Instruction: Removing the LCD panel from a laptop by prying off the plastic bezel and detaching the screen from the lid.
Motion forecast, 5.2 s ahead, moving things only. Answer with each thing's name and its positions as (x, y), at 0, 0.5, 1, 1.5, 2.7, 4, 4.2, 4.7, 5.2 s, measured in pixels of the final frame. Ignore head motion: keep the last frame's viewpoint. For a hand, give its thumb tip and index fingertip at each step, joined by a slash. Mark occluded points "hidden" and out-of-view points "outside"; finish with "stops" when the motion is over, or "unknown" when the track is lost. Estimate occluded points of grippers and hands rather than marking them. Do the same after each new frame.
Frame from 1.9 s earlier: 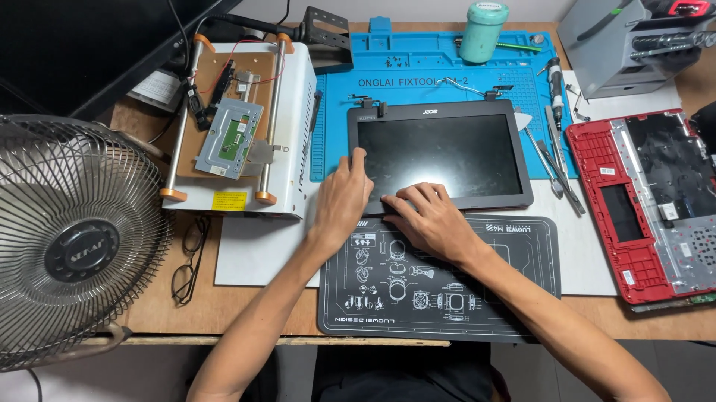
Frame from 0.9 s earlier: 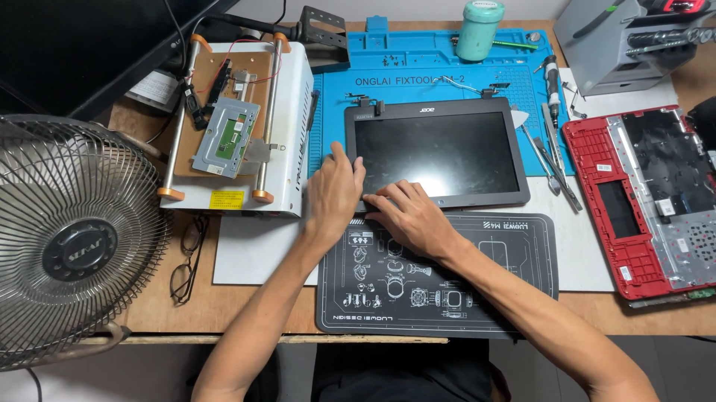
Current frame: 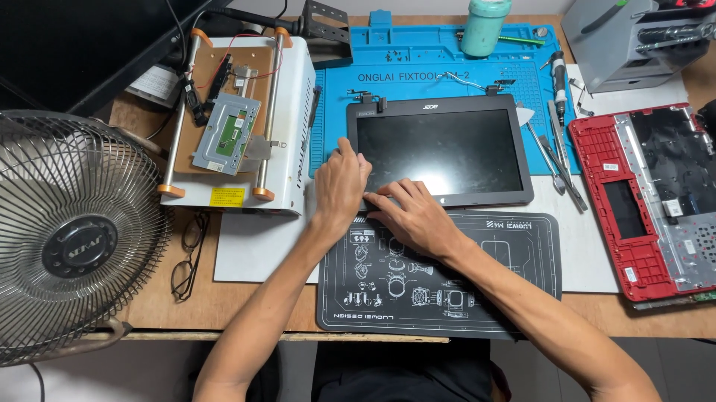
Acer laptop display assembly with dark bezel: (440, 152) (439, 151) (438, 153) (435, 152) (444, 186) (431, 199) stops
left hand: (358, 157)/(343, 144) (358, 158)/(342, 143) (357, 158)/(343, 142) (357, 158)/(341, 146) (389, 232)/(378, 252) (423, 126)/(424, 106) (427, 124)/(425, 110) (432, 116)/(426, 113) (421, 115)/(413, 108)
right hand: (372, 213)/(368, 198) (373, 215)/(368, 198) (412, 180)/(415, 163) (513, 145)/(531, 145) (509, 136)/(516, 127) (450, 119)/(453, 110) stops

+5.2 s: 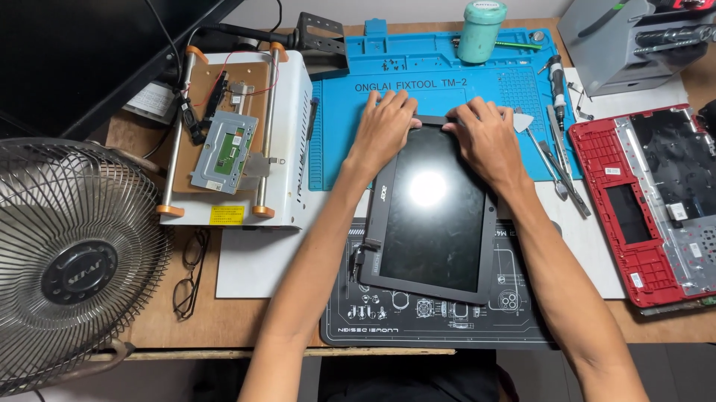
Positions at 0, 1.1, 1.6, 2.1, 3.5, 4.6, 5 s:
left hand: (419, 122)/(411, 115) (375, 106)/(384, 97) (372, 107)/(380, 96) (420, 121)/(412, 115) (424, 122)/(417, 119) stops
right hand: (448, 124)/(451, 117) (442, 126)/(450, 118) (444, 124)/(453, 117) (445, 123)/(452, 117) (434, 124)/(444, 118) stops

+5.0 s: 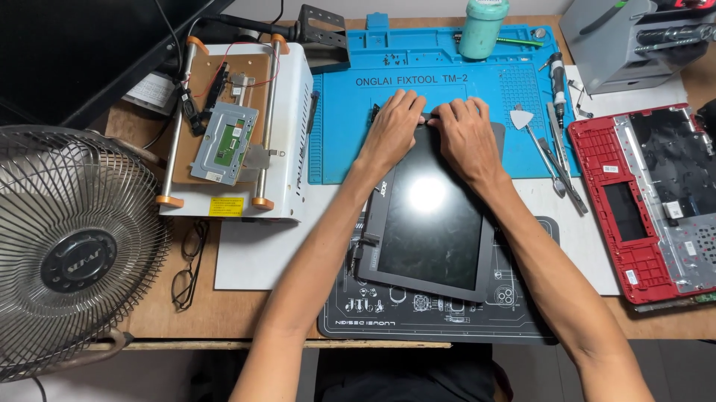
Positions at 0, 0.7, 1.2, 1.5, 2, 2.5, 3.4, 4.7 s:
Acer laptop display assembly with dark bezel: (431, 204) (431, 203) (430, 203) (430, 205) (429, 204) (433, 200) (424, 133) (431, 135)
left hand: (422, 117)/(419, 115) (423, 118)/(416, 115) (422, 118)/(411, 115) (421, 117)/(413, 117) (420, 117)/(412, 118) (421, 118)/(413, 116) (421, 117)/(417, 114) (363, 78)/(353, 81)
right hand: (430, 121)/(438, 114) (430, 122)/(438, 113) (430, 121)/(438, 113) (430, 122)/(436, 114) (430, 120)/(438, 113) (430, 123)/(435, 112) (472, 102)/(480, 90) (580, 93)/(498, 133)

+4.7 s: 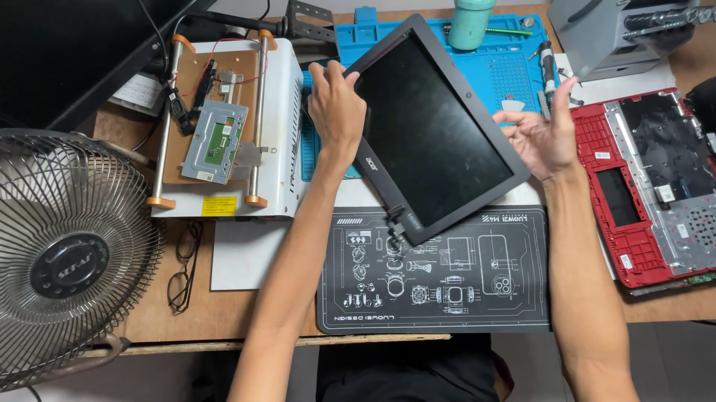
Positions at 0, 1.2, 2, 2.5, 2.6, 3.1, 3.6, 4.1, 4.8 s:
Acer laptop display assembly with dark bezel: (425, 128) (435, 117) (430, 114) stops
left hand: (354, 74)/(344, 76) (354, 132)/(343, 115) (375, 167)/(373, 151) (375, 183)/(374, 153) (370, 183)/(374, 153) (369, 184)/(374, 152) (373, 178)/(373, 152) (373, 186)/(374, 154) (382, 175)/(385, 153)
right hand: (573, 81)/(491, 124) (502, 102)/(523, 73) (491, 113)/(509, 68) (458, 122)/(458, 96) (434, 138)/(430, 118) (386, 177)/(386, 155) (381, 174)/(384, 154) (380, 175)/(383, 154) (394, 174)/(398, 153)

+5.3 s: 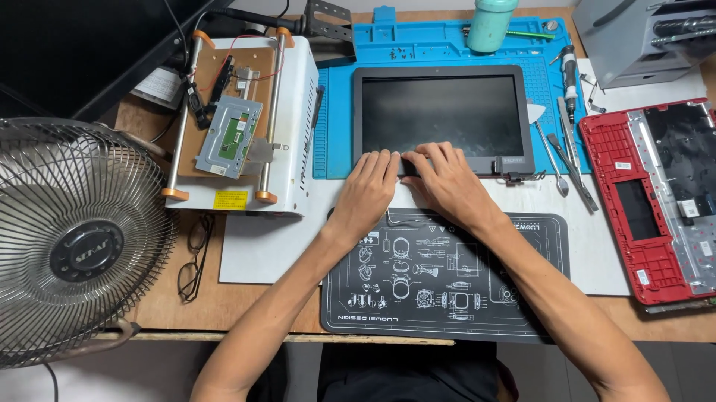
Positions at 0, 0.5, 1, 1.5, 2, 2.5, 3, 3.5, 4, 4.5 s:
left hand: (391, 179)/(396, 158) (375, 182)/(394, 164) (388, 180)/(396, 162) (396, 180)/(385, 136) (384, 179)/(362, 124) (395, 178)/(398, 153) (400, 178)/(402, 153) (395, 178)/(402, 156) (406, 181)/(410, 156) (464, 179)/(471, 158)
right hand: (409, 177)/(410, 159) (411, 178)/(410, 159) (411, 178)/(410, 159) (410, 174)/(410, 154) (406, 180)/(405, 151) (409, 180)/(408, 156) (419, 178)/(420, 156) (423, 181)/(423, 158) (462, 152)/(465, 139) (515, 128)/(518, 127)

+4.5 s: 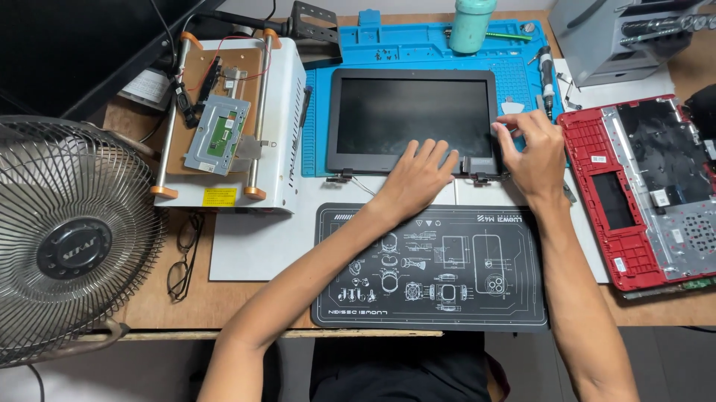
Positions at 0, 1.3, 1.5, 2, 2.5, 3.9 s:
right hand: (496, 124)/(499, 123) (485, 134)/(501, 122) (488, 132)/(500, 122) (488, 109)/(500, 108) (489, 103)/(495, 110) (485, 139)/(501, 134)

